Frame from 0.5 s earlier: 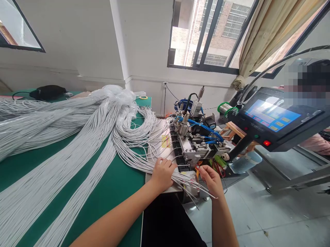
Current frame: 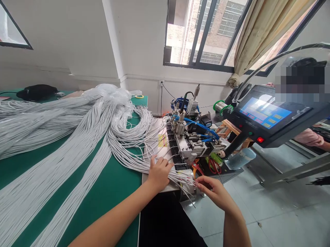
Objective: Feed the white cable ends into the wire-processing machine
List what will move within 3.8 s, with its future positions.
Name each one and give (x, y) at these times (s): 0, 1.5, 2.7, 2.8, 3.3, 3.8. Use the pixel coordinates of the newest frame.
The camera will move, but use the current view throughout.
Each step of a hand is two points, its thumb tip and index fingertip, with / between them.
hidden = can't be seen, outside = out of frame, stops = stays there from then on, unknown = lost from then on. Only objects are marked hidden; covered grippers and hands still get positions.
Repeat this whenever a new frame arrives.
white cable: (186, 180) (189, 177) (181, 164) (181, 165) (176, 159) hidden
left hand: (166, 174)/(173, 166) (176, 182)/(179, 179) (166, 174)/(174, 164) (167, 174)/(173, 164) (166, 171)/(170, 161) (167, 175)/(176, 169)
right hand: (196, 185)/(195, 187) (200, 169)/(199, 169) (188, 163)/(190, 168) (188, 163)/(190, 168) (196, 168)/(196, 175) (201, 183)/(200, 188)

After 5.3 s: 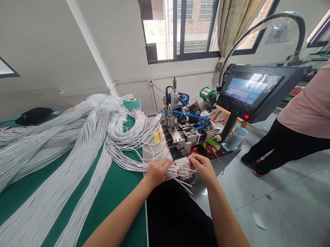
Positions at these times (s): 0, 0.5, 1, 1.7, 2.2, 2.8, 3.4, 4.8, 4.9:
white cable: (181, 163) (181, 163) (181, 162) (181, 161) (181, 162) (181, 160) (181, 158) (178, 155) (178, 154)
left hand: (171, 168)/(172, 163) (168, 167)/(172, 163) (169, 166)/(172, 162) (168, 166)/(172, 161) (168, 166)/(171, 162) (167, 166)/(171, 164) (170, 167)/(171, 166) (168, 166)/(173, 156) (167, 167)/(173, 156)
right hand: (190, 158)/(188, 160) (191, 157)/(187, 161) (190, 158)/(189, 160) (191, 157)/(190, 161) (191, 157)/(189, 161) (190, 155)/(187, 156) (188, 152)/(187, 155) (184, 151)/(187, 156) (184, 151)/(187, 156)

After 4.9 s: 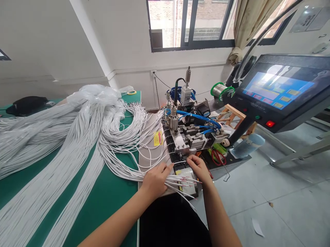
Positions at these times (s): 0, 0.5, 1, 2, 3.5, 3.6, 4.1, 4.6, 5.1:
white cable: hidden hidden hidden (186, 190) (176, 172) (176, 171) (177, 167) stops
left hand: (166, 177)/(173, 164) (166, 178)/(173, 165) (164, 178)/(172, 165) (164, 178)/(174, 170) (163, 178)/(168, 177) (163, 178)/(169, 175) (164, 178)/(170, 168) (162, 178)/(168, 168) (162, 178)/(168, 169)
right hand: (187, 160)/(190, 165) (187, 159)/(189, 164) (186, 160)/(190, 165) (199, 188)/(199, 189) (189, 165)/(187, 163) (189, 164)/(186, 163) (188, 161)/(188, 165) stops

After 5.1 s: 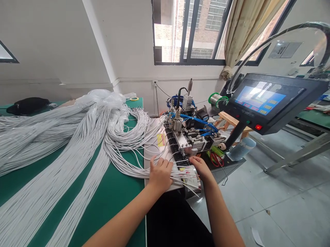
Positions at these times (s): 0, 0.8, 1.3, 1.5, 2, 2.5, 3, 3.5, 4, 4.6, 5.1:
white cable: (182, 161) (176, 153) hidden hidden hidden hidden hidden hidden hidden hidden hidden
white cable: hidden (186, 170) (184, 172) (183, 172) (183, 163) stops
right hand: (189, 158)/(192, 164) (196, 168)/(194, 168) (190, 172)/(188, 171) (188, 173)/(187, 172) (192, 162)/(190, 162) stops

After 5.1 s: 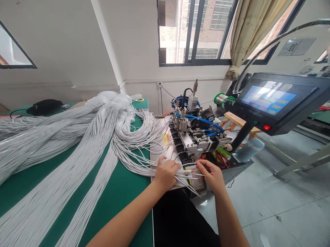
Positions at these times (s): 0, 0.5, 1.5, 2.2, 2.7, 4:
left hand: (174, 171)/(180, 167) (174, 171)/(181, 167) (174, 171)/(181, 167) (173, 170)/(181, 168) (174, 168)/(182, 163) (178, 169)/(192, 160)

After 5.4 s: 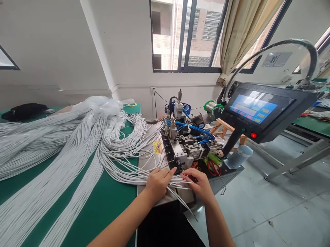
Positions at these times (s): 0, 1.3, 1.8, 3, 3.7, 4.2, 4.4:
white cable: (177, 178) (180, 171) (179, 172) (181, 170) (180, 169) hidden hidden
right hand: (183, 177)/(181, 178) (187, 168)/(185, 168) (185, 166)/(183, 166) (185, 166)/(186, 172) (185, 166)/(185, 173) (193, 169)/(193, 175) (193, 171)/(193, 176)

